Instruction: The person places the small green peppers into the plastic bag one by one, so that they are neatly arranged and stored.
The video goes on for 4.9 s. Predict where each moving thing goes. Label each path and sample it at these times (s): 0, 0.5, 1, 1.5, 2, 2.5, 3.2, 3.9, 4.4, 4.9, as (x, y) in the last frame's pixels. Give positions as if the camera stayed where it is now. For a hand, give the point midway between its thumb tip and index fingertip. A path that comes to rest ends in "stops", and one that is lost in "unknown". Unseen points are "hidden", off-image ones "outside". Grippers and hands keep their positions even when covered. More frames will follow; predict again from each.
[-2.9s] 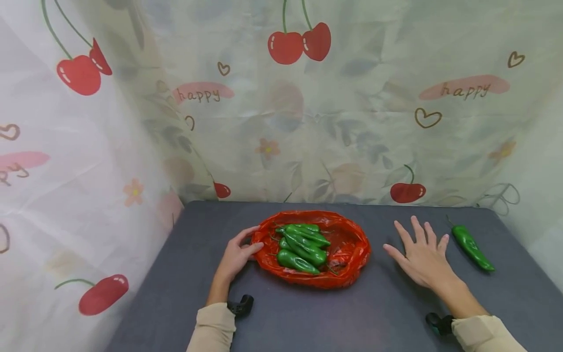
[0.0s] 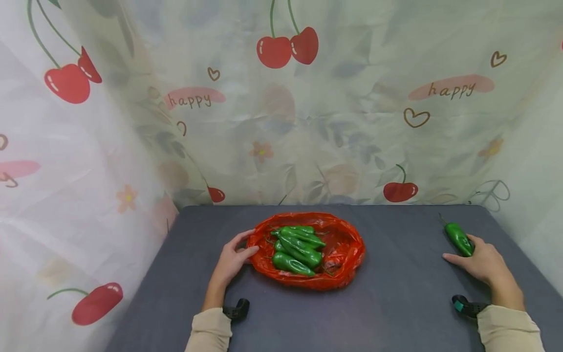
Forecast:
small green pepper: (464, 244) (463, 242) (465, 238) (456, 231) (442, 228) (434, 219) (417, 210) (393, 212) (372, 212) (348, 221)
right hand: (453, 240) (456, 236) (464, 232) (454, 228) (438, 225) (431, 215) (416, 209) (392, 214) (372, 214) (349, 220)

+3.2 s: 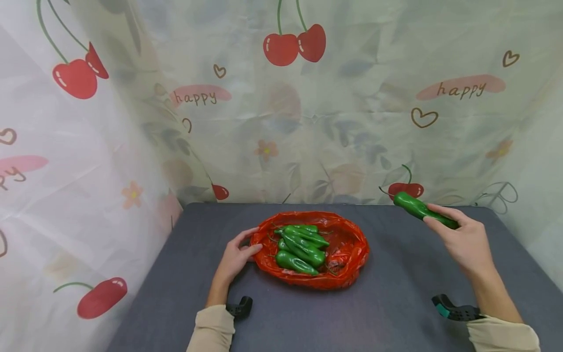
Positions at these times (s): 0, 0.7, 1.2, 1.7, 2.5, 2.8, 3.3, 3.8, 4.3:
small green pepper: (423, 211) (399, 213) (378, 213) (353, 221) (319, 234) (309, 236) (303, 243) (300, 265) (300, 265)
right hand: (422, 210) (397, 215) (377, 215) (353, 220) (321, 232) (312, 236) (305, 242) stops

